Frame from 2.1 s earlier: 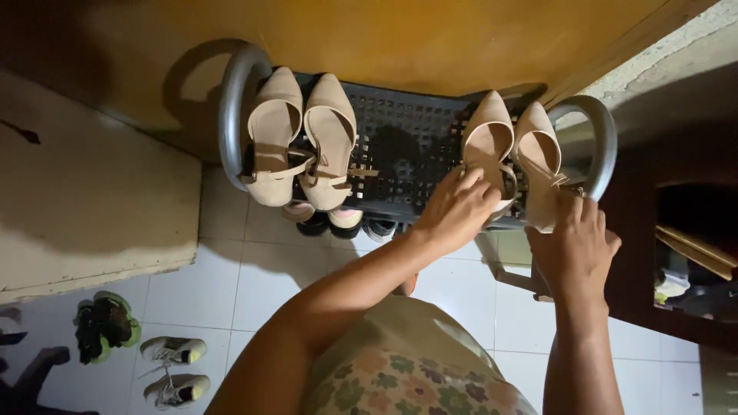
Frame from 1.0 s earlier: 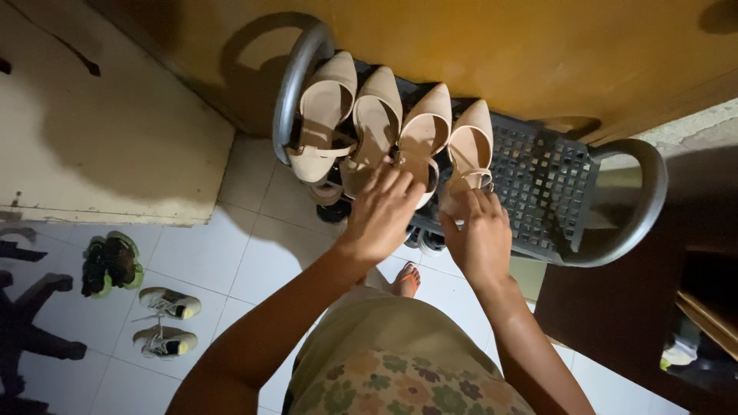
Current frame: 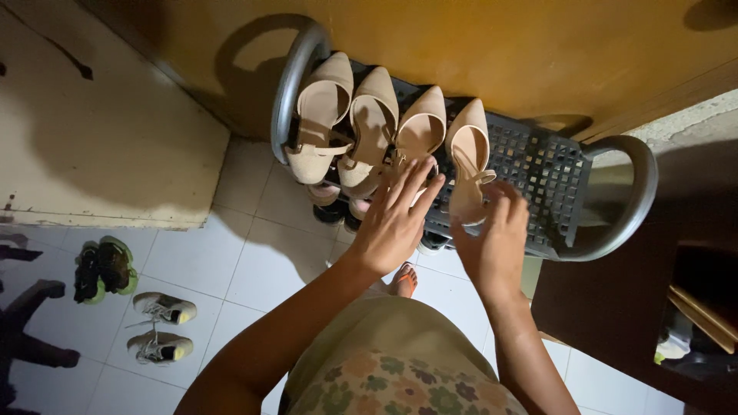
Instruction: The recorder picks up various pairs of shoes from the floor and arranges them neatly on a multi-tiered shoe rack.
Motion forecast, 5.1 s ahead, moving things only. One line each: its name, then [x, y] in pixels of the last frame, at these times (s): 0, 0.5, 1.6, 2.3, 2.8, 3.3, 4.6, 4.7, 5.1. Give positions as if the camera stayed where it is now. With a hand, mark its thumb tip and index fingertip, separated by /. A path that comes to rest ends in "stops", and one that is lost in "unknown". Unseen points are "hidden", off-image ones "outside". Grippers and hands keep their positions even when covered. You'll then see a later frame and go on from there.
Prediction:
beige pointed ankle-strap shoe: [420, 141] [415, 137] [420, 132] [424, 128] [421, 130] [418, 131] [432, 126] stops
beige pointed ankle-strap shoe: [468, 159] [463, 152] [471, 149] [472, 145] [470, 148] [469, 149] [480, 145] stops
left hand: [421, 215]/[443, 177] [420, 218]/[448, 176] [425, 216]/[446, 172] [424, 217]/[448, 171] [426, 215]/[448, 171] [425, 213]/[448, 169] [431, 189]/[429, 145] [431, 190]/[429, 145] [431, 193]/[432, 152]
right hand: [457, 221]/[484, 186] [457, 219]/[470, 200] [456, 219]/[487, 181] [452, 214]/[469, 188] [454, 216]/[480, 183] [455, 213]/[491, 178] [450, 210]/[486, 161] [450, 210]/[489, 159] [446, 203]/[507, 161]

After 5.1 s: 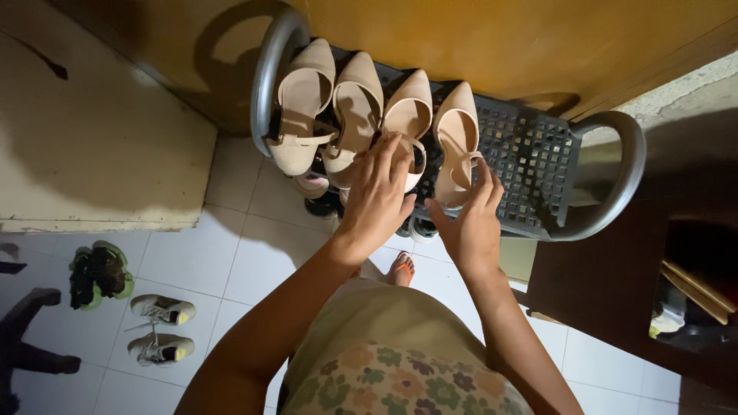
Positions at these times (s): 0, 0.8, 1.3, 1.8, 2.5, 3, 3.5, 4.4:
beige pointed ankle-strap shoe: [406, 128] [399, 130] [394, 131] [400, 131] [400, 131] [400, 131] [427, 126] [418, 127]
left hand: [412, 195]/[410, 155] [404, 195]/[408, 154] [401, 202]/[406, 149] [400, 207]/[404, 151] [381, 208]/[380, 167] [331, 218]/[308, 175] [413, 179]/[422, 142] [425, 183]/[419, 160]
right hand: [427, 204]/[482, 160] [424, 210]/[471, 163] [418, 215]/[480, 165] [417, 216]/[480, 168] [470, 194]/[527, 165] [511, 206]/[534, 185] [446, 180]/[464, 167] [444, 195]/[459, 168]

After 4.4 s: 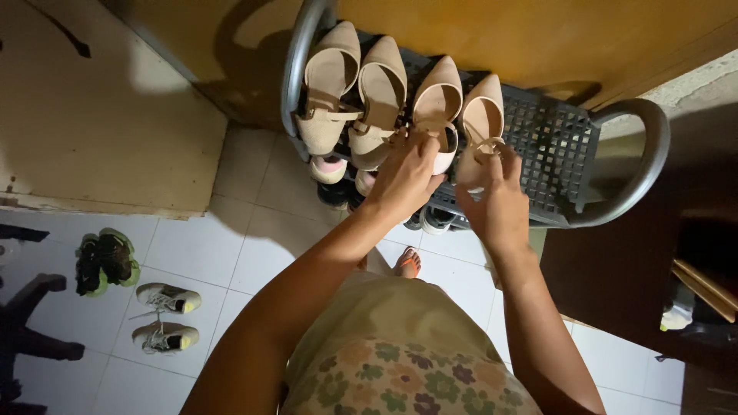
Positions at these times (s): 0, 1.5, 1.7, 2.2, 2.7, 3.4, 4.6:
beige pointed ankle-strap shoe: [436, 113] [564, 158] [565, 154] [569, 157] [576, 175] [538, 194] [527, 197]
beige pointed ankle-strap shoe: [481, 127] [638, 183] [637, 179] [639, 185] [655, 205] [600, 213] [601, 218]
left hand: [441, 175]/[435, 150] [538, 215]/[562, 205] [543, 212]/[565, 201] [544, 225]/[570, 200] [544, 249]/[568, 209] [518, 260]/[554, 240] [506, 268]/[544, 242]
right hand: [462, 189]/[480, 160] [583, 243]/[615, 224] [584, 237]/[618, 223] [577, 247]/[613, 226] [583, 256]/[629, 231] [525, 278]/[551, 251] [525, 274]/[549, 255]

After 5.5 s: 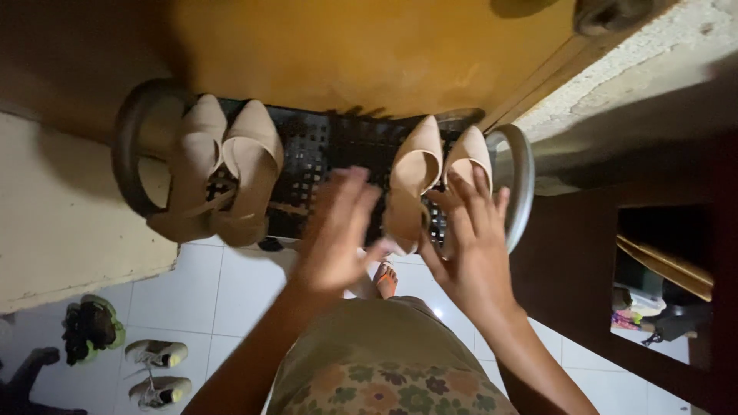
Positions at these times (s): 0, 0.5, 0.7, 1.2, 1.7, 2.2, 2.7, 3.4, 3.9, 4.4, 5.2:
beige pointed ankle-strap shoe: [193, 168] [165, 177] [155, 176] [274, 173] [284, 173] [291, 169] [296, 181] [296, 181] [296, 181] hidden hidden
beige pointed ankle-strap shoe: [248, 173] [217, 178] [219, 174] [338, 177] [350, 169] [349, 167] [346, 175] [346, 175] [346, 175] hidden hidden
beige pointed ankle-strap shoe: [468, 173] [420, 200] [420, 200] [420, 200] [420, 200] [420, 200] [420, 200] [420, 200] hidden hidden hidden
left hand: [387, 241]/[375, 187] [210, 256]/[187, 217] [195, 234]/[195, 221] [300, 235]/[305, 219] [313, 232]/[313, 213] [321, 233]/[315, 208] [283, 280]/[294, 275] outside outside outside outside/[210, 411]
right hand: [417, 236]/[429, 194] [248, 271]/[229, 234] [239, 239]/[232, 220] [334, 253]/[334, 221] [361, 244]/[369, 226] [359, 248]/[365, 211] [332, 250]/[342, 247] [298, 292]/[297, 259] [197, 358]/[176, 339] [196, 362]/[177, 347] [266, 340]/[241, 328]

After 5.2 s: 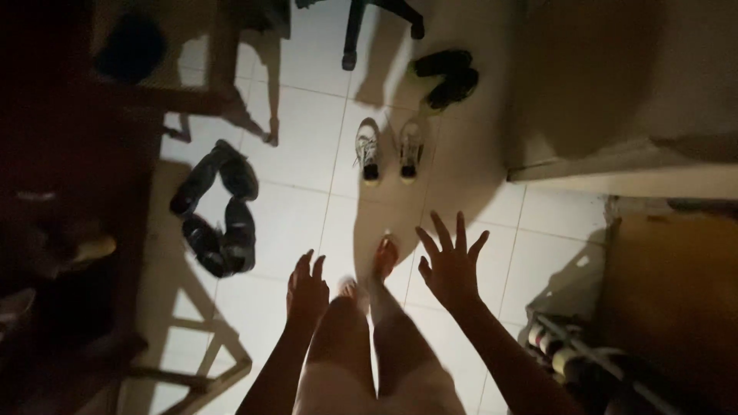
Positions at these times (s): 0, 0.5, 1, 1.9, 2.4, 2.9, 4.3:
white sneaker with yellow heel: [368, 150] [368, 150] [375, 172] [398, 179] [388, 234] [227, 301] hidden
white sneaker with yellow heel: [411, 149] [411, 149] [427, 153] [446, 186] [414, 231] hidden hidden
left hand: [323, 283]/[323, 257] [365, 245]/[362, 225] [369, 231]/[366, 223] [385, 232]/[380, 230] [389, 269]/[387, 263] [288, 312]/[286, 308] unknown
right hand: [427, 259]/[420, 229] [409, 230]/[399, 207] [416, 204]/[415, 182] [430, 238]/[435, 241] [398, 262]/[407, 264] unknown

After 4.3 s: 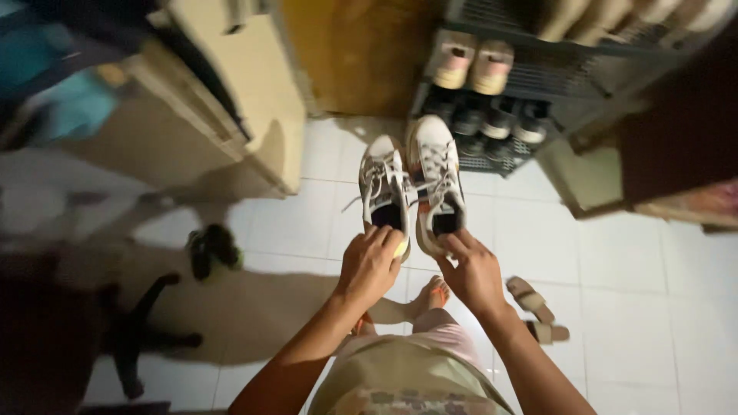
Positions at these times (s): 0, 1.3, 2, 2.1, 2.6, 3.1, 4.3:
white sneaker with yellow heel: [384, 194] [431, 197] [461, 205] [464, 199] [462, 220] [458, 237] [459, 218]
white sneaker with yellow heel: [436, 182] [485, 195] [519, 213] [519, 211] [500, 235] [471, 246] [500, 226]
left hand: [394, 258]/[398, 241] [436, 254]/[442, 238] [458, 265]/[466, 252] [461, 261]/[468, 251] [464, 232]/[467, 232] [461, 218]/[462, 220] [317, 299]/[311, 291]
right hand: [439, 256]/[439, 247] [472, 260]/[482, 244] [507, 274]/[513, 260] [504, 272]/[510, 257] [492, 254]/[495, 240] [479, 246]/[485, 245] [522, 342]/[540, 314]

